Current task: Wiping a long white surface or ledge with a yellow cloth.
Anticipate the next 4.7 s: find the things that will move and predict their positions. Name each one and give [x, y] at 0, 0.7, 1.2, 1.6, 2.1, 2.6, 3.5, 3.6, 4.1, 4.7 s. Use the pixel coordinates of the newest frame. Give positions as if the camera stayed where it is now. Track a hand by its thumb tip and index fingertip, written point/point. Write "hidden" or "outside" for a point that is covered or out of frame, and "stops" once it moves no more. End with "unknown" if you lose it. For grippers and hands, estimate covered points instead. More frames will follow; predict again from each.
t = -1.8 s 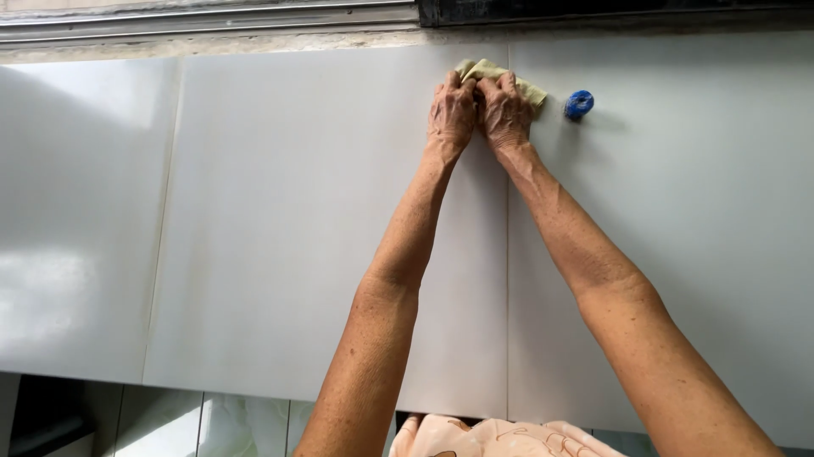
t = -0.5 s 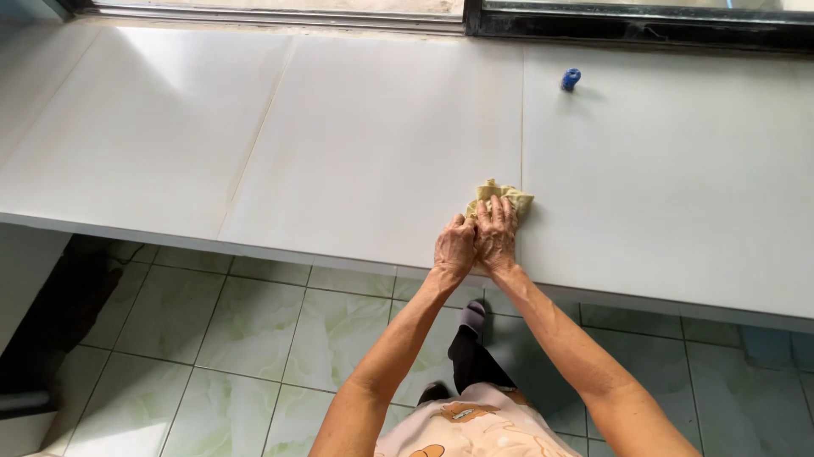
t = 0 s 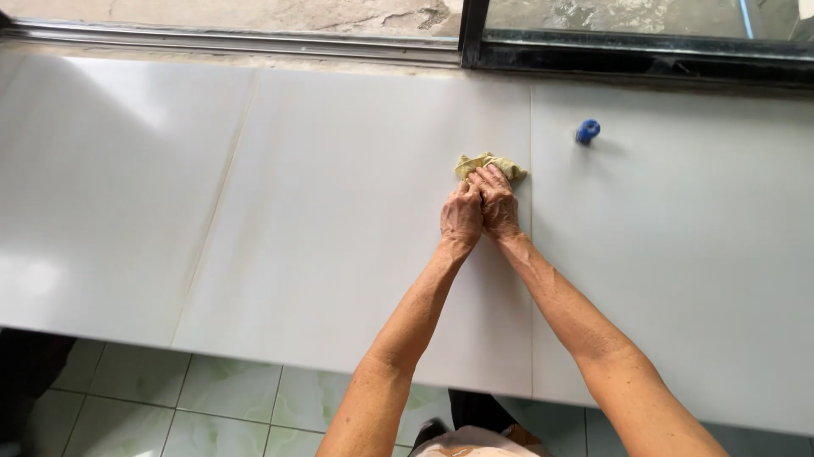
yellow cloth: [490, 171] [481, 91] [493, 187] [521, 292] [535, 248] [536, 146] [581, 258] [587, 268] [604, 246] [599, 106]
left hand: [474, 201]/[474, 182] [465, 108]/[467, 103] [468, 211]/[471, 202] [496, 323]/[502, 301] [519, 275]/[523, 261] [524, 167]/[525, 159] [552, 289]/[556, 270] [560, 297]/[562, 280] [582, 277]/[586, 263] [586, 136]/[584, 117]
right hand: [467, 196]/[471, 173] [465, 100]/[466, 83] [472, 209]/[470, 192] [497, 322]/[498, 295] [516, 268]/[519, 252] [521, 161]/[525, 144] [559, 281]/[561, 259] [565, 294]/[568, 270] [582, 269]/[597, 245] [586, 123]/[597, 98]

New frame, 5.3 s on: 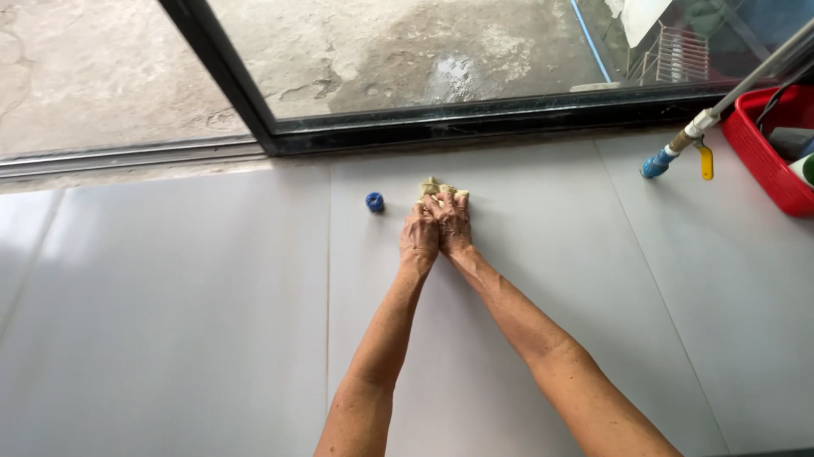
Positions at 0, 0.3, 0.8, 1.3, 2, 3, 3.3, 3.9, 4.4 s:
yellow cloth: [443, 194] [459, 259] [479, 346] [477, 247] [469, 174] [522, 314] [516, 252] [503, 169] [585, 161]
left hand: [426, 226]/[424, 211] [445, 295]/[440, 279] [466, 382]/[463, 357] [469, 277]/[464, 251] [458, 204]/[456, 190] [514, 352]/[513, 331] [504, 284]/[502, 267] [500, 192]/[496, 169] [586, 174]/[588, 158]
right hand: [429, 216]/[425, 196] [443, 284]/[440, 264] [460, 374]/[459, 350] [460, 274]/[465, 245] [457, 194]/[456, 177] [512, 336]/[510, 320] [499, 278]/[513, 255] [497, 180]/[499, 166] [569, 159]/[570, 149]

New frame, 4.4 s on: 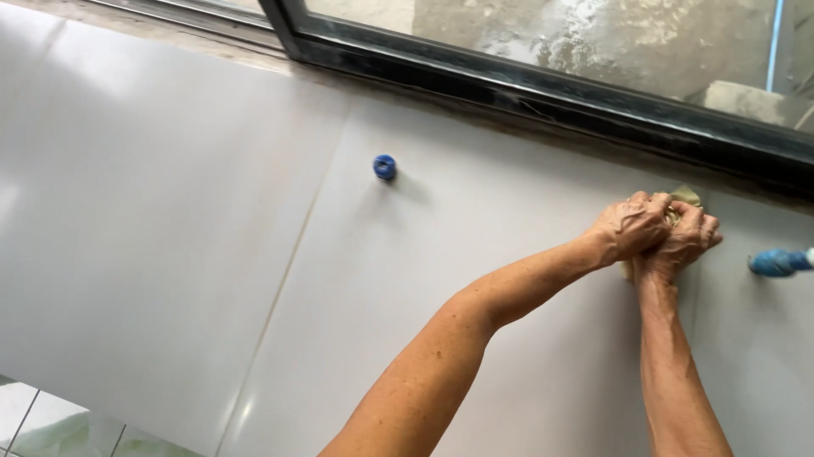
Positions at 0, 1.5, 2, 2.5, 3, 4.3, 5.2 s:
yellow cloth: [672, 216] [455, 209] [391, 312] [408, 267] [418, 195] [361, 149] outside
left hand: [664, 233]/[677, 213] [442, 247]/[446, 229] [374, 362]/[374, 333] [388, 292]/[390, 276] [395, 223]/[398, 213] [343, 179]/[348, 164] outside
right hand: [650, 205]/[657, 193] [426, 235]/[435, 218] [373, 338]/[377, 323] [376, 299]/[382, 286] [399, 214]/[402, 202] [350, 168]/[349, 145] [499, 444]/[502, 437]

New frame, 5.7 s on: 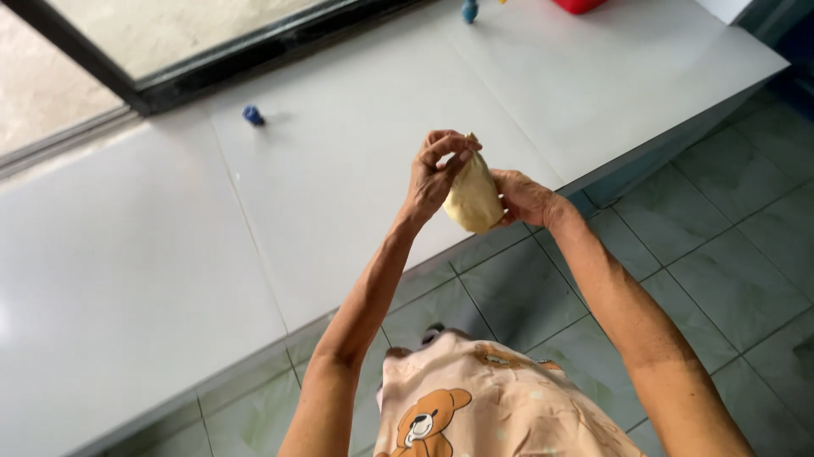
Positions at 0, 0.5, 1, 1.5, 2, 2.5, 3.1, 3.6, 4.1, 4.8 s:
yellow cloth: [473, 193] [463, 157] [521, 136] [544, 107] [547, 88] [535, 33] [504, 145] [503, 162] [450, 91] [428, 50]
left hand: [467, 151]/[474, 149] [445, 167]/[441, 139] [469, 151]/[460, 138] [511, 105]/[489, 87] [493, 80]/[487, 79] [439, 31]/[430, 16] [451, 163]/[440, 147] [490, 176]/[469, 151] [449, 105]/[435, 78] [432, 65]/[423, 48]
right hand: [484, 169]/[472, 184] [492, 120]/[512, 117] [545, 90]/[545, 78] [604, 2]/[610, 2] outside outside [555, 107]/[552, 103] [511, 163]/[510, 148] [460, 103]/[456, 79] [434, 62]/[432, 47]

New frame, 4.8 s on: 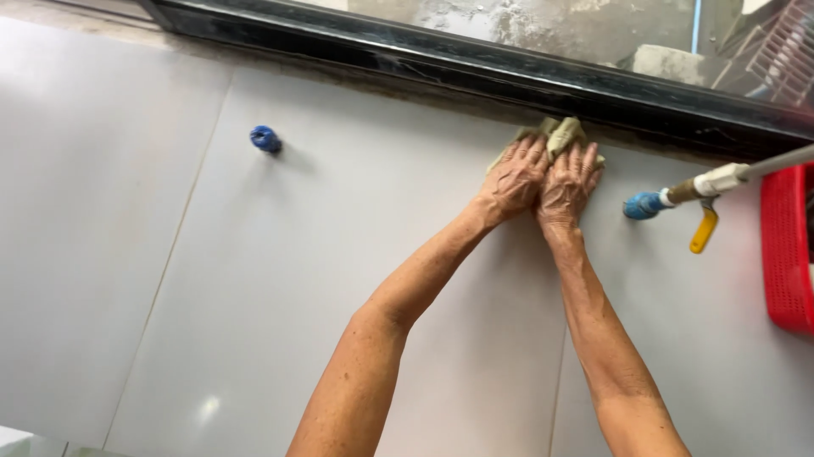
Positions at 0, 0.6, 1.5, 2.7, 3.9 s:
yellow cloth: [552, 147] [428, 99] [590, 144] [490, 358] [594, 401]
left hand: [540, 173]/[546, 142] [410, 140]/[407, 103] [601, 170]/[615, 137] [489, 402]/[497, 379] [582, 441]/[588, 403]
right hand: [549, 163]/[562, 141] [419, 114]/[423, 102] [607, 164]/[618, 153] [500, 375]/[504, 361] [629, 388]/[636, 362]

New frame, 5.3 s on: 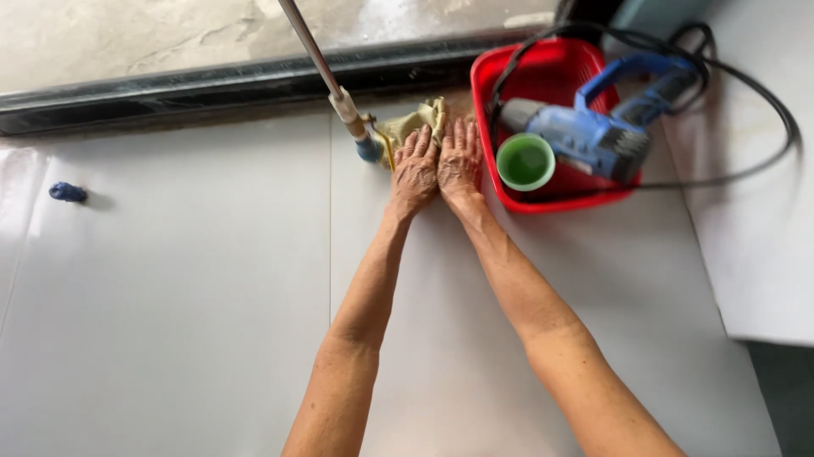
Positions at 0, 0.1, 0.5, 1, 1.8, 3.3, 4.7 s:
yellow cloth: [417, 131] [423, 152] [459, 261] [513, 331] [588, 291] [602, 327] [492, 339]
left hand: [438, 163]/[435, 133] [439, 185]/[436, 154] [470, 309]/[469, 277] [521, 381]/[528, 337] [589, 348]/[608, 304] [618, 388]/[624, 351] [499, 397]/[497, 356]
right hand: [444, 147]/[450, 121] [443, 166]/[450, 139] [488, 293]/[490, 258] [532, 363]/[540, 329] [608, 338]/[622, 304] [625, 352]/[626, 331] [517, 381]/[516, 351]

